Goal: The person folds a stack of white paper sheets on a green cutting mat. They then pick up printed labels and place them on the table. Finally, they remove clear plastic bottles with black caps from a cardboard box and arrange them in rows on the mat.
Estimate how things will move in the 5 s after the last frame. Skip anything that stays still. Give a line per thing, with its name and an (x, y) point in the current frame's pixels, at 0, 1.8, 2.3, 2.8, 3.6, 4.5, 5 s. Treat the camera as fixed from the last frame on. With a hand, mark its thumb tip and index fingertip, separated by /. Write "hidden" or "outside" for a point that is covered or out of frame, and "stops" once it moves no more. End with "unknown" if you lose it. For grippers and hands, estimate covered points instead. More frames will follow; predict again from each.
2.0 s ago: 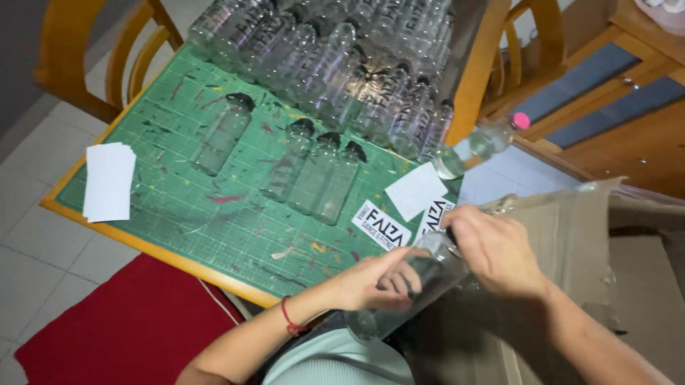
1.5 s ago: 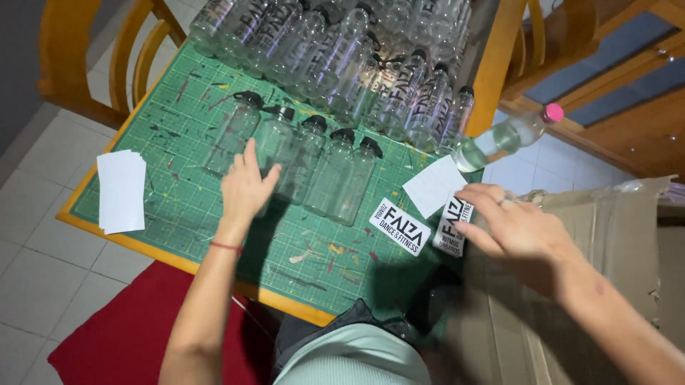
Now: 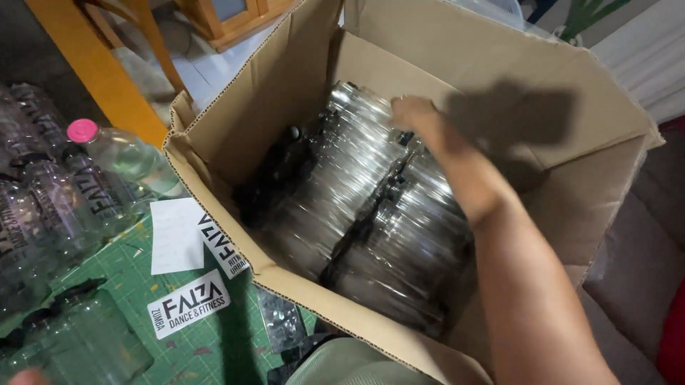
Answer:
clear bottle with black cap: hidden hidden hidden (181, 261) (142, 305) (117, 315) (115, 315)
left hand: (65, 355)/(35, 324) outside outside outside outside outside outside
right hand: (386, 120)/(395, 106) (354, 155)/(361, 120) unknown

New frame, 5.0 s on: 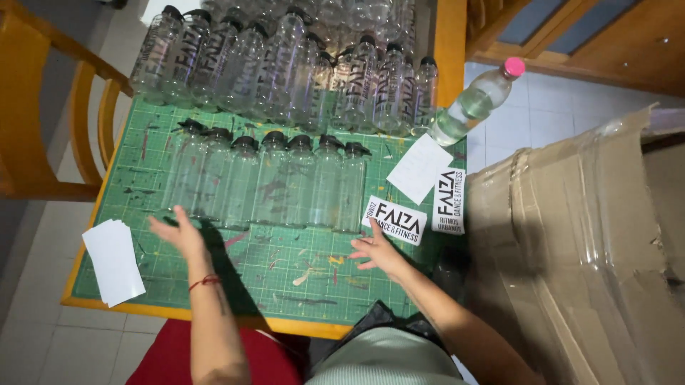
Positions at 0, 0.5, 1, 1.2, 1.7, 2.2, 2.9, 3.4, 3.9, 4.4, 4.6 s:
clear bottle with black cap: hidden hidden hidden hidden hidden (604, 232) outside outside outside (558, 238) (508, 284)
clear bottle without cap: hidden hidden hidden hidden hidden hidden hidden (615, 336) outside outside (629, 249)
left hand: (182, 208)/(152, 216) (190, 216)/(167, 231) (248, 218)/(229, 231) (254, 242)/(239, 242) (552, 236)/(547, 196) outside outside outside outside (563, 286)/(574, 210) (490, 317)/(562, 270)
right hand: (351, 240)/(373, 219) (345, 244)/(364, 222) (363, 265)/(363, 242) (404, 260)/(386, 237) outside (573, 240)/(592, 237) outside (598, 328)/(608, 303) outside outside (634, 268)/(657, 171)

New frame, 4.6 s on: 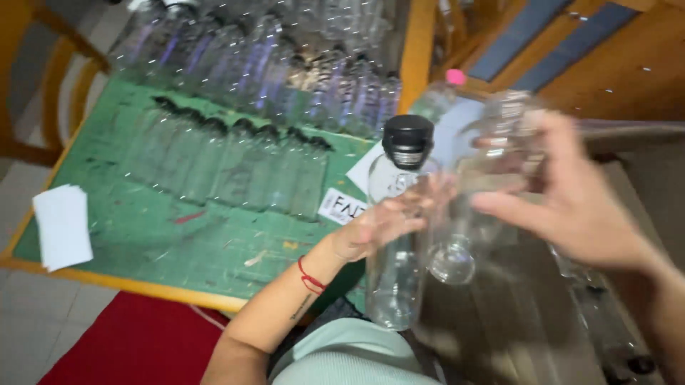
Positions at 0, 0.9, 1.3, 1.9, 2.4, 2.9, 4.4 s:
clear bottle with black cap: (399, 225) (205, 213) (127, 164) (115, 129) (125, 127) stops
clear bottle without cap: (484, 187) (282, 188) (301, 214) (344, 226) (338, 225) (346, 231) (349, 275)
left hand: (366, 232)/(432, 203) (193, 214)/(208, 193) (135, 156)/(102, 154) (116, 120)/(90, 115) (127, 114)/(106, 112) (115, 100)/(86, 98) (316, 282)/(350, 264)
right hand: (483, 198)/(505, 125) (274, 217)/(289, 180) (293, 235)/(303, 200) (341, 242)/(350, 215) (333, 241)/(340, 219) (343, 251)/(354, 218) (577, 262)/(579, 264)

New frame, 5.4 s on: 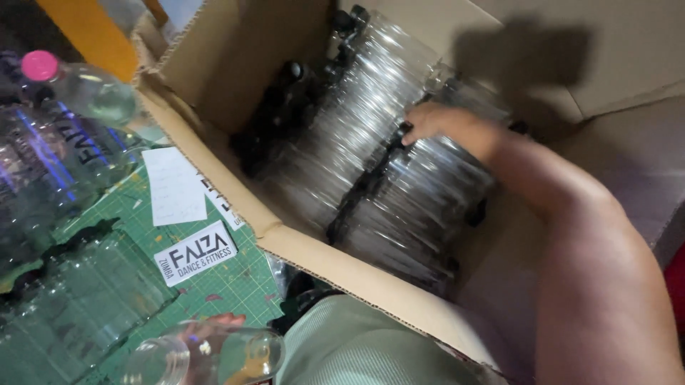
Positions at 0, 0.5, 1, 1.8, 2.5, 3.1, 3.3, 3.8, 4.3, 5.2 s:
clear bottle without cap: (203, 358) outside hidden hidden outside outside outside outside outside outside
clear bottle with black cap: (444, 150) (407, 185) (277, 307) outside (153, 298) (156, 308) outside outside outside outside
left hand: (187, 337)/(232, 321) outside/(193, 335) outside/(160, 368) outside outside outside/(145, 360) outside/(96, 375) outside outside outside
right hand: (402, 143)/(406, 120) (402, 120)/(401, 108) (124, 285)/(134, 196) outside/(53, 376) (130, 288)/(136, 285) (132, 304)/(135, 291) outside/(101, 362) (143, 361)/(110, 352) (167, 342)/(128, 338) (159, 337)/(128, 338)

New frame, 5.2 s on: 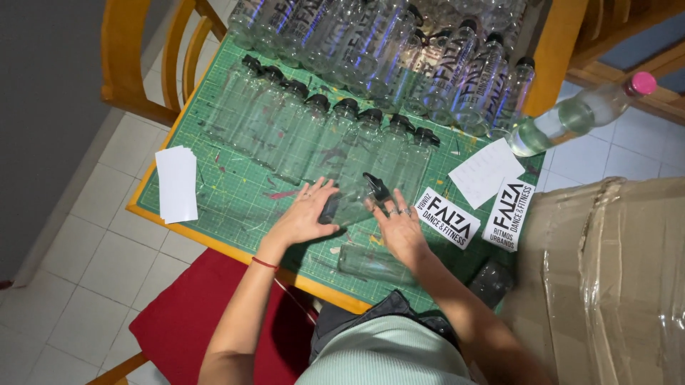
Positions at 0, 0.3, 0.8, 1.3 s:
clear bottle with black cap: (348, 203) (321, 178) (297, 170) (267, 153)
left hand: (340, 233)/(339, 192) (322, 211)/(312, 169) (305, 195)/(290, 158) (282, 175)/(261, 139)

